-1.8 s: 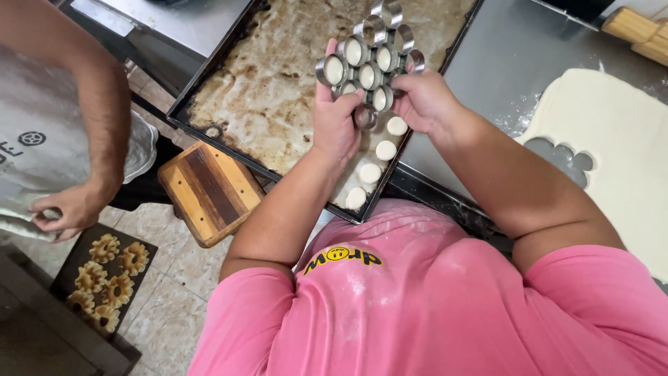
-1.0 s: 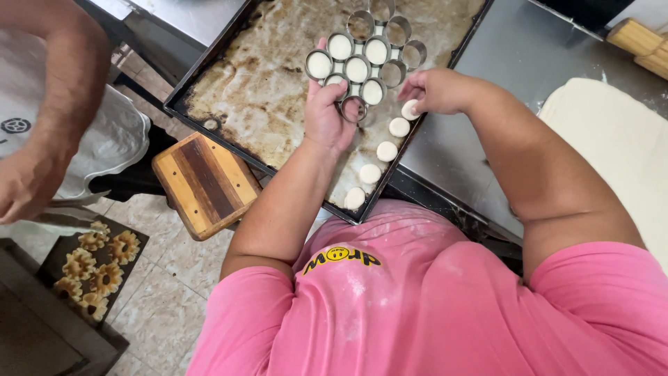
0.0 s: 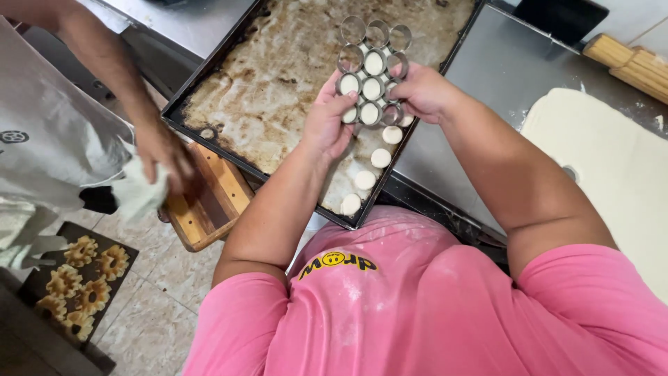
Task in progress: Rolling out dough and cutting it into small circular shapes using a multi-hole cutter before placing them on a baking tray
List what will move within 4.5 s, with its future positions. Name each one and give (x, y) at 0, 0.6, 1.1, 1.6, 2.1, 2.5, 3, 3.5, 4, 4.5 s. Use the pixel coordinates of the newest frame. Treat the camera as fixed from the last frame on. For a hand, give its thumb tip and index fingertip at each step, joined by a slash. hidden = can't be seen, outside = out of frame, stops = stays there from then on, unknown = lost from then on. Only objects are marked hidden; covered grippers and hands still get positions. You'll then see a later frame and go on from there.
metal multi-hole dough cutter: (374, 73) (367, 64) (367, 66) (362, 60) (355, 68) (355, 66) (340, 61) (339, 61) (347, 64) (344, 63)
small dough round: (394, 91) (391, 82) (414, 96) stops
small dough round: (369, 113) (367, 106) (366, 109) (367, 104) (382, 99) (386, 91) (391, 82) (421, 75) (428, 74) (428, 74)
small dough round: (349, 113) (346, 109) (344, 111) (345, 110) (365, 118) (368, 114) (358, 106) (357, 106) (361, 110) (368, 106)
small dough round: (349, 85) (343, 80) (343, 82) (339, 80) (350, 100) (354, 99) (339, 92) (339, 92) (344, 96) (349, 97)
small dough round: (374, 63) (367, 53) (367, 55) (360, 48) (347, 63) (352, 61) (327, 54) (329, 53) (337, 57) (334, 66)
small dough round: (373, 89) (368, 81) (366, 82) (364, 78) (365, 80) (368, 78) (349, 68) (351, 69) (358, 74) (357, 73)
left hand: (359, 95)/(349, 65) (352, 91)/(339, 58) (352, 92)/(339, 59) (350, 89)/(332, 54) (347, 88)/(338, 73) (356, 94)/(342, 77) (334, 85)/(320, 66) (334, 83)/(319, 63) (341, 87)/(327, 68) (331, 85)/(318, 59)
right hand: (387, 97)/(382, 78) (405, 64)/(397, 74) (413, 101)/(408, 93) (387, 98)/(380, 88) (382, 94)/(392, 84) (375, 93)/(380, 71) (397, 70)/(389, 63) (424, 73)/(413, 64) (413, 60)/(412, 43) (362, 103)/(358, 84)

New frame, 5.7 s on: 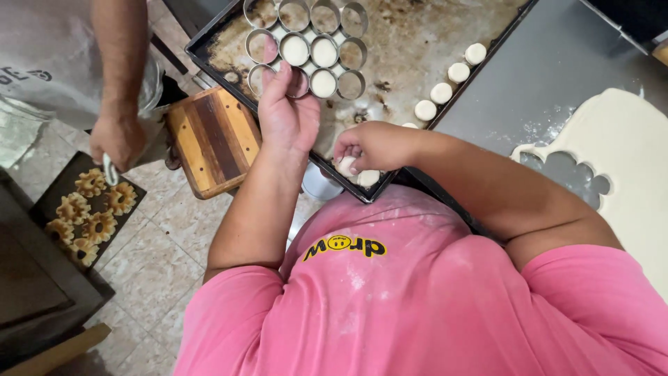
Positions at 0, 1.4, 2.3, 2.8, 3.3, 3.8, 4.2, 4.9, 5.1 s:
metal multi-hole dough cutter: (308, 50) (355, 116) (322, 117) (377, 106) (372, 113) (375, 116) (384, 106) (441, 113) (444, 130)
small dough round: (324, 84) hidden (364, 141) stops
small dough round: (295, 50) (351, 133) (320, 133) (380, 122) hidden hidden hidden (389, 124) (384, 129)
small dough round: (325, 52) (365, 107) (325, 105) (377, 92) (374, 102) (376, 107) (390, 94) (451, 105) (452, 123)
left hand: (289, 65)/(274, 50) (353, 148)/(338, 142) (313, 149)/(299, 119) (341, 134)/(354, 108) (370, 116)/(360, 112) (369, 118)/(371, 108) (322, 70)/(367, 104) (377, 130)/(399, 117) (381, 126)/(400, 113)
right hand: (354, 173)/(338, 160) (366, 119)/(372, 95) (364, 136)/(361, 119) (396, 105)/(395, 96) (382, 133)/(393, 99) (387, 130)/(399, 99) (397, 117)/(411, 88) (445, 133)/(457, 100) (451, 146)/(466, 124)

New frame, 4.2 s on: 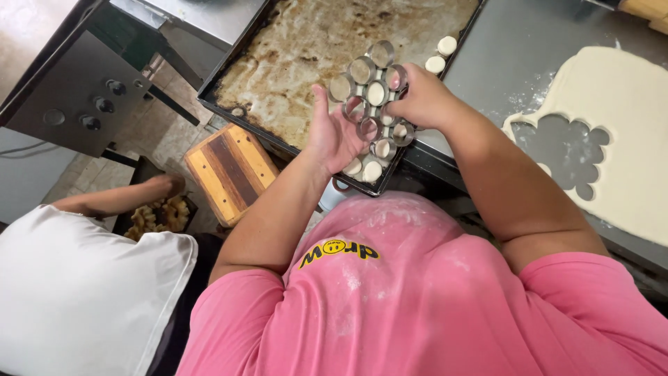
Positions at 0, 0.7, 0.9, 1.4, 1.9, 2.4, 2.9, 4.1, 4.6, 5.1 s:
metal multi-hole dough cutter: (373, 104) (425, 99) (432, 115) (428, 113) (434, 106) (448, 108) (553, 158) (659, 234) (650, 209) (636, 197)
small dough round: (376, 93) (431, 91) (438, 107) (431, 107) (419, 106) (406, 104) (392, 103) (395, 96) stops
small dough round: (544, 169) (544, 169) (544, 169) (544, 169) (544, 169) (544, 169) hidden (536, 168) (483, 94) (409, 82)
left hand: (312, 85)/(357, 105) (371, 127)/(388, 111) (375, 124)/(390, 109) (408, 83)/(423, 85) (418, 94)/(430, 93) (428, 113)/(434, 95) (388, 107)/(402, 90) (528, 175)/(536, 164) (481, 110)/(487, 83) (409, 88)/(408, 79)
right hand: (386, 111)/(393, 84) (432, 115)/(436, 85) (441, 127)/(452, 105) (437, 123)/(450, 104) (438, 104)/(447, 93) (455, 100)/(465, 83) (553, 139)/(552, 136) (657, 225)/outside (650, 192)/(665, 192) (631, 184)/(649, 179)

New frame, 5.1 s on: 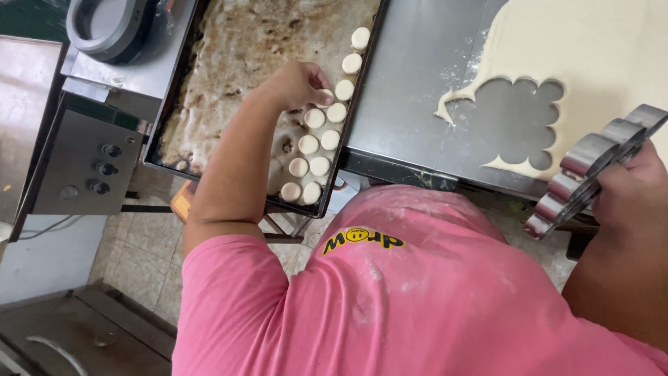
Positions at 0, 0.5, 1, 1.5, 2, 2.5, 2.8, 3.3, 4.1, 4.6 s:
metal multi-hole dough cutter: (593, 167) (586, 173) (582, 171) (586, 170) (576, 166) (572, 163) (580, 167) (579, 163) (587, 170) (585, 171)
left hand: (329, 103)/(324, 94) (337, 86)/(332, 82) (343, 110)/(335, 100) (343, 124)/(337, 114) (331, 151)/(339, 136) (340, 122)/(342, 105) (341, 112)/(344, 97) (341, 101)/(341, 85) (352, 71)/(349, 64) (355, 70)/(355, 61)
right hand: (583, 153)/(605, 143) (581, 163)/(595, 141) (573, 155)/(588, 143) (572, 157)/(591, 137) (567, 149)/(577, 127) (558, 152)/(582, 146) (570, 154)/(588, 138) (562, 153)/(581, 141) (572, 159)/(589, 141) (575, 159)/(589, 141)

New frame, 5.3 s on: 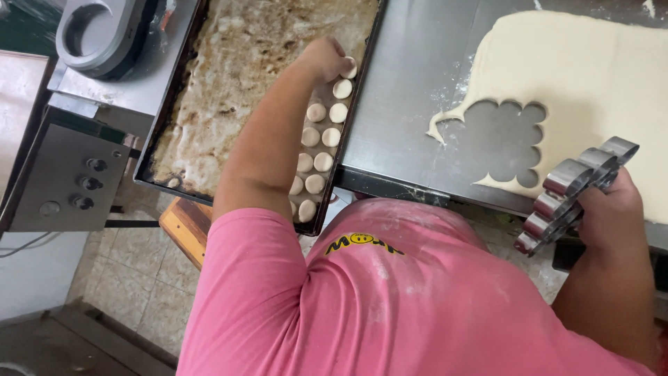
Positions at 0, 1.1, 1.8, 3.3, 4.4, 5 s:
metal multi-hole dough cutter: (574, 193) (545, 154) (448, 133) (471, 137) (487, 135) (483, 134)
left hand: (352, 63)/(343, 62) (473, 163)/(464, 145) (437, 184)/(439, 173) (477, 184)/(462, 163) (474, 182)/(474, 165) (469, 176)/(468, 164)
right hand: (572, 183)/(579, 165) (556, 141)/(563, 132) (472, 194)/(485, 169) (515, 198)/(513, 148) (501, 176)/(498, 149) (495, 173)/(490, 123)

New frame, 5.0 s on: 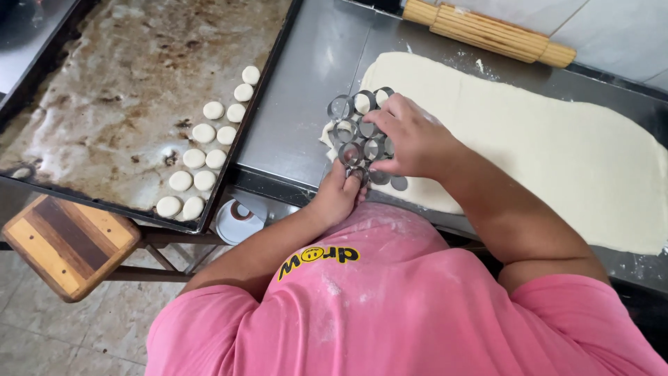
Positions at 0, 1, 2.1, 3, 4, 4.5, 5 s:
metal multi-hole dough cutter: (365, 134) (375, 141) (408, 86) (403, 85) (403, 84) (398, 86) (395, 88)
left hand: (357, 174)/(358, 165) (362, 177)/(358, 167) (345, 66)/(347, 71) (348, 74)/(348, 78) (349, 78)/(351, 74) (404, 64)/(401, 40) (404, 69)/(399, 49)
right hand: (373, 167)/(366, 120) (381, 161)/(392, 129) (419, 96)/(423, 77) (414, 95)/(416, 73) (414, 92)/(415, 72) (397, 66)/(407, 38) (394, 69)/(403, 44)

